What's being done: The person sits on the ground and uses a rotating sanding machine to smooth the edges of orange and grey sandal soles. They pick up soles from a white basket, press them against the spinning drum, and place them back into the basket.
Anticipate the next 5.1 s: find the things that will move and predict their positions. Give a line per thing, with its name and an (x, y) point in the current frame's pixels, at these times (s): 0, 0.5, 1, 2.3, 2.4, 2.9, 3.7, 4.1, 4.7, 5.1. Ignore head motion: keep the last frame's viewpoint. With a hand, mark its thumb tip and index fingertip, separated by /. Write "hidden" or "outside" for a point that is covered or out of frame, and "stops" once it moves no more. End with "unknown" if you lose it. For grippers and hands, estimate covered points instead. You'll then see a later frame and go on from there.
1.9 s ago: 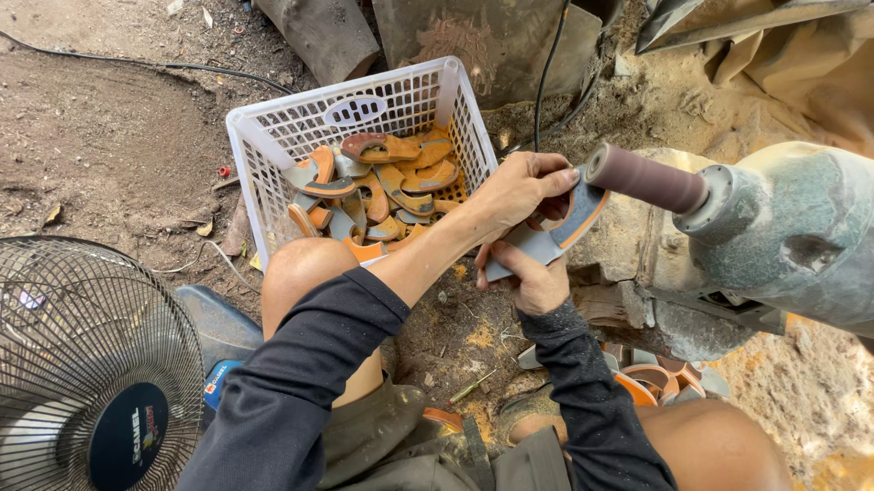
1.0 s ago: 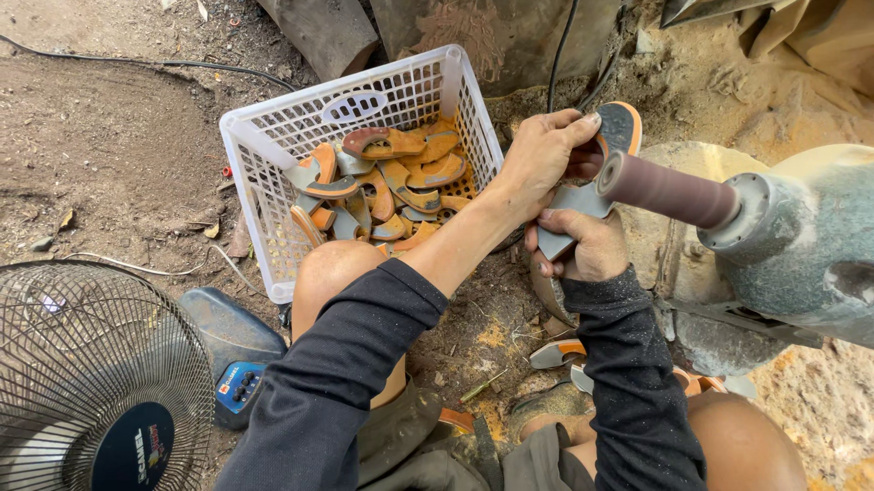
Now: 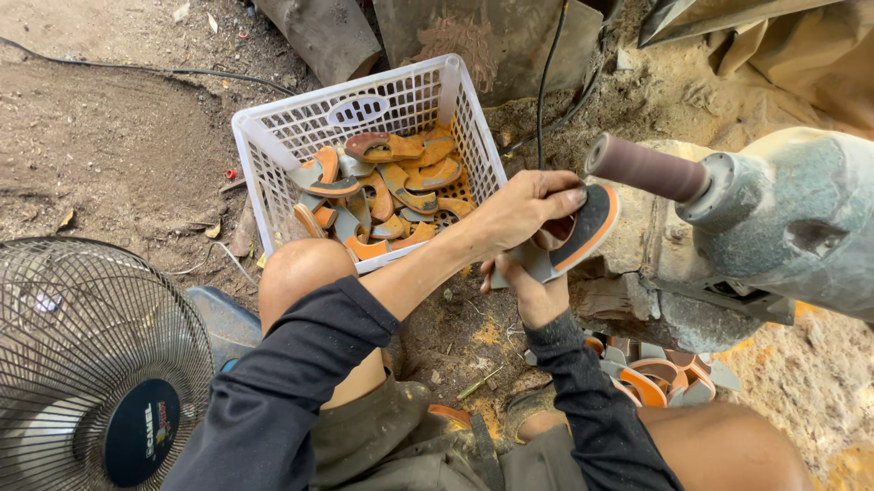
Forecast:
curved orange and grey sole piece: (571, 245) (586, 239) (587, 239) (603, 171) (606, 166) (591, 212) (595, 241) (596, 237) (608, 197) (615, 162)
left hand: (582, 196)/(594, 197) (568, 208)/(592, 194) (574, 199)/(602, 188) (603, 108)/(605, 115) (606, 101)/(611, 108) (592, 153)/(601, 149) (575, 203)/(603, 187) (580, 189)/(603, 178) (603, 133)/(621, 133) (610, 95)/(632, 101)
right hand: (505, 259)/(502, 243) (601, 269)/(587, 251) (600, 262)/(590, 263) (610, 189)/(588, 204) (608, 185)/(588, 198) (612, 224)/(578, 240) (619, 260)/(605, 266) (620, 251)/(602, 263) (633, 204)/(603, 225) (629, 171)/(608, 165)

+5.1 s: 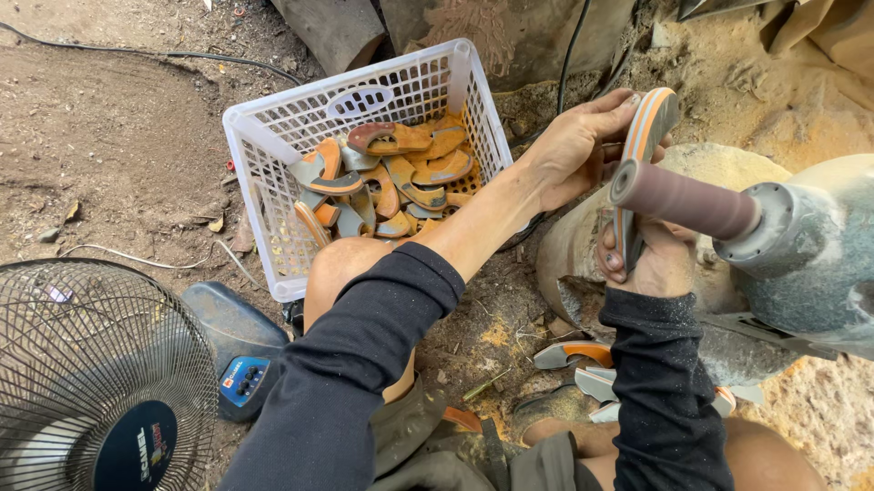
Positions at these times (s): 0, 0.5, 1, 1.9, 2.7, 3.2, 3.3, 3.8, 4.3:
curved orange and grey sole piece: (634, 175) (615, 249) (613, 283) (579, 264) (589, 248) (583, 262) (579, 274) (568, 213) (628, 152)
left hand: (631, 99)/(657, 104) (610, 177)/(631, 168) (596, 249)/(619, 221) (584, 212)/(609, 207) (607, 174)/(628, 167) (597, 204)/(620, 198) (594, 222)/(616, 204) (568, 160)/(588, 162) (603, 157)/(620, 162)
right hand: (650, 188)/(626, 179) (641, 252)/(612, 267) (633, 299)/(600, 306) (610, 245)/(571, 247) (630, 210)/(585, 214) (617, 243)/(576, 246) (618, 258)/(573, 260) (532, 266)/(535, 270) (575, 212)/(575, 220)

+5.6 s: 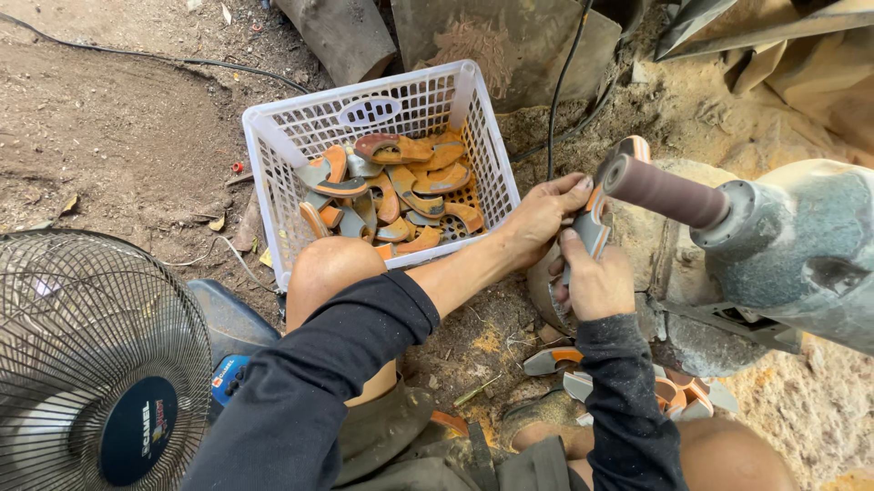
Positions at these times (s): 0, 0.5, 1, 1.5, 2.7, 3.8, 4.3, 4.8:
curved orange and grey sole piece: (598, 205) (623, 179) (610, 230) (619, 193) (622, 188) (592, 235) (591, 241) (623, 194)
left hand: (588, 185)/(602, 198) (610, 157)/(628, 154) (596, 201)/(612, 209) (604, 180)/(620, 181) (607, 162)/(623, 167) (570, 209)/(580, 217) (568, 214)/(588, 213) (607, 167)/(621, 175)
right hand: (571, 241)/(563, 263) (591, 217)/(619, 218) (598, 253)/(619, 262) (602, 227)/(623, 227) (602, 226)/(605, 222) (603, 272)/(597, 260) (606, 274)/(598, 266) (601, 233)/(603, 229)

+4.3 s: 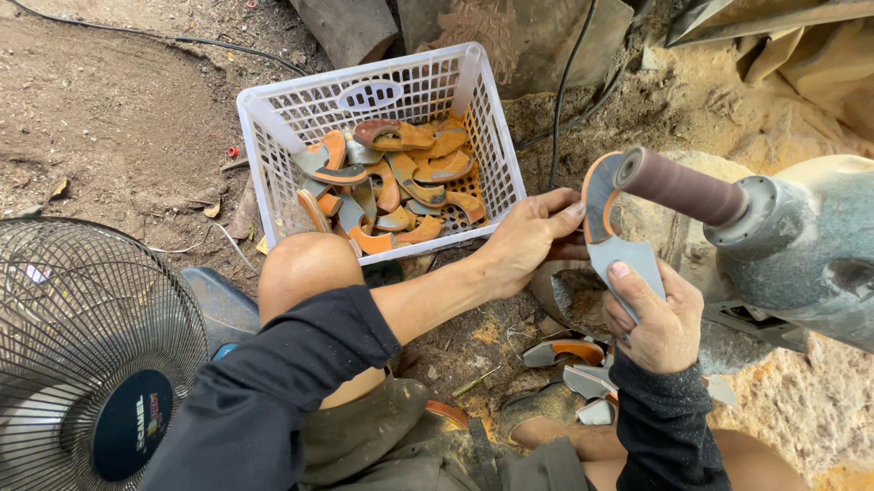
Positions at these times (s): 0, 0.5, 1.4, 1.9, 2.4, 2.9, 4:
curved orange and grey sole piece: (605, 235) (641, 185) (607, 235) (651, 179) (615, 235) (605, 222) (608, 236)
left hand: (581, 205)/(602, 205) (624, 156)/(638, 164) (585, 211)/(597, 215) (628, 157)/(642, 158) (598, 214)/(609, 215) (620, 137)/(631, 147) (630, 166)/(647, 174)
right hand: (621, 269)/(612, 261) (617, 227)/(619, 222) (614, 270)/(607, 267) (621, 221)/(636, 222) (617, 270)/(620, 261) (625, 246)/(587, 225) (614, 262)/(588, 245)

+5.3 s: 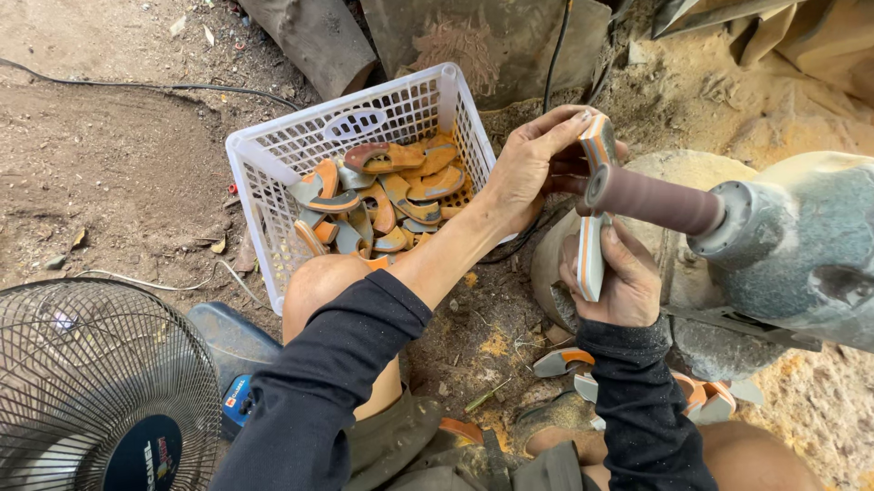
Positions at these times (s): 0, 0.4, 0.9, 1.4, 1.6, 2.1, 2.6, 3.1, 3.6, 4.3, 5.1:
curved orange and grey sole piece: (597, 205) (594, 208) (598, 200) (592, 223) (586, 234) (582, 264) (593, 232) (567, 276) (570, 247) (569, 262) (625, 165)
left hand: (579, 115)/(605, 117) (587, 115)/(608, 123) (581, 109)/(607, 116) (599, 135)/(614, 143) (600, 150)/(618, 159) (598, 185)/(618, 200) (611, 148)/(630, 177) (585, 203)/(603, 218) (581, 186)/(601, 194) (580, 215)/(600, 204) (593, 173)/(612, 173)
right hand: (617, 230)/(581, 210) (612, 232)/(579, 211) (616, 225)/(585, 205) (596, 246)/(577, 210) (594, 257)/(575, 228) (583, 287)/(567, 263) (601, 252)/(580, 231) (583, 273)/(545, 272) (595, 233)/(556, 251) (592, 255)/(549, 270) (554, 213)/(552, 218)

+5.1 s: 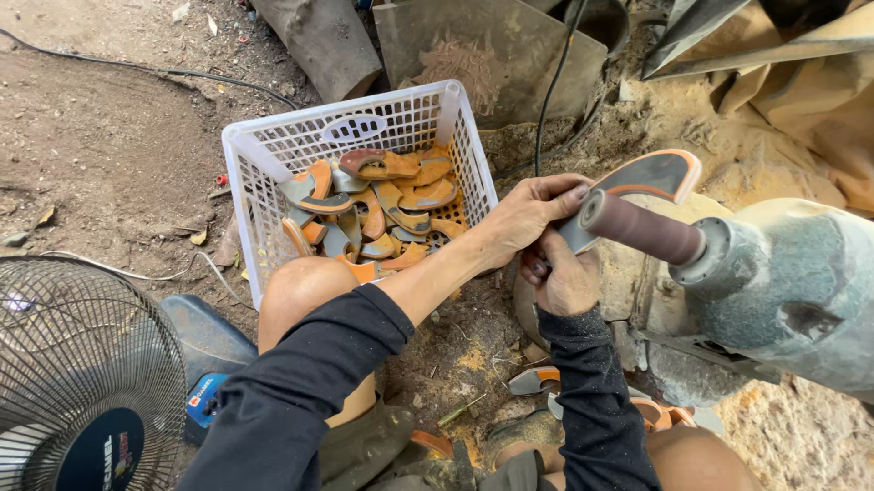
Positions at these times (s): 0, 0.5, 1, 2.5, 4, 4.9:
curved orange and grey sole piece: (617, 187) (625, 180) (609, 188) (598, 196) (588, 220) (583, 222)
left hand: (587, 192)/(604, 194) (592, 183)/(610, 181) (576, 200)/(592, 203) (586, 208)/(603, 211) (589, 186)/(601, 177) (585, 181)/(596, 175)
right hand: (548, 227)/(545, 232) (552, 215)/(550, 220) (544, 244)/(546, 247) (565, 259)/(565, 244) (560, 232)/(554, 241) (553, 239)/(549, 248)

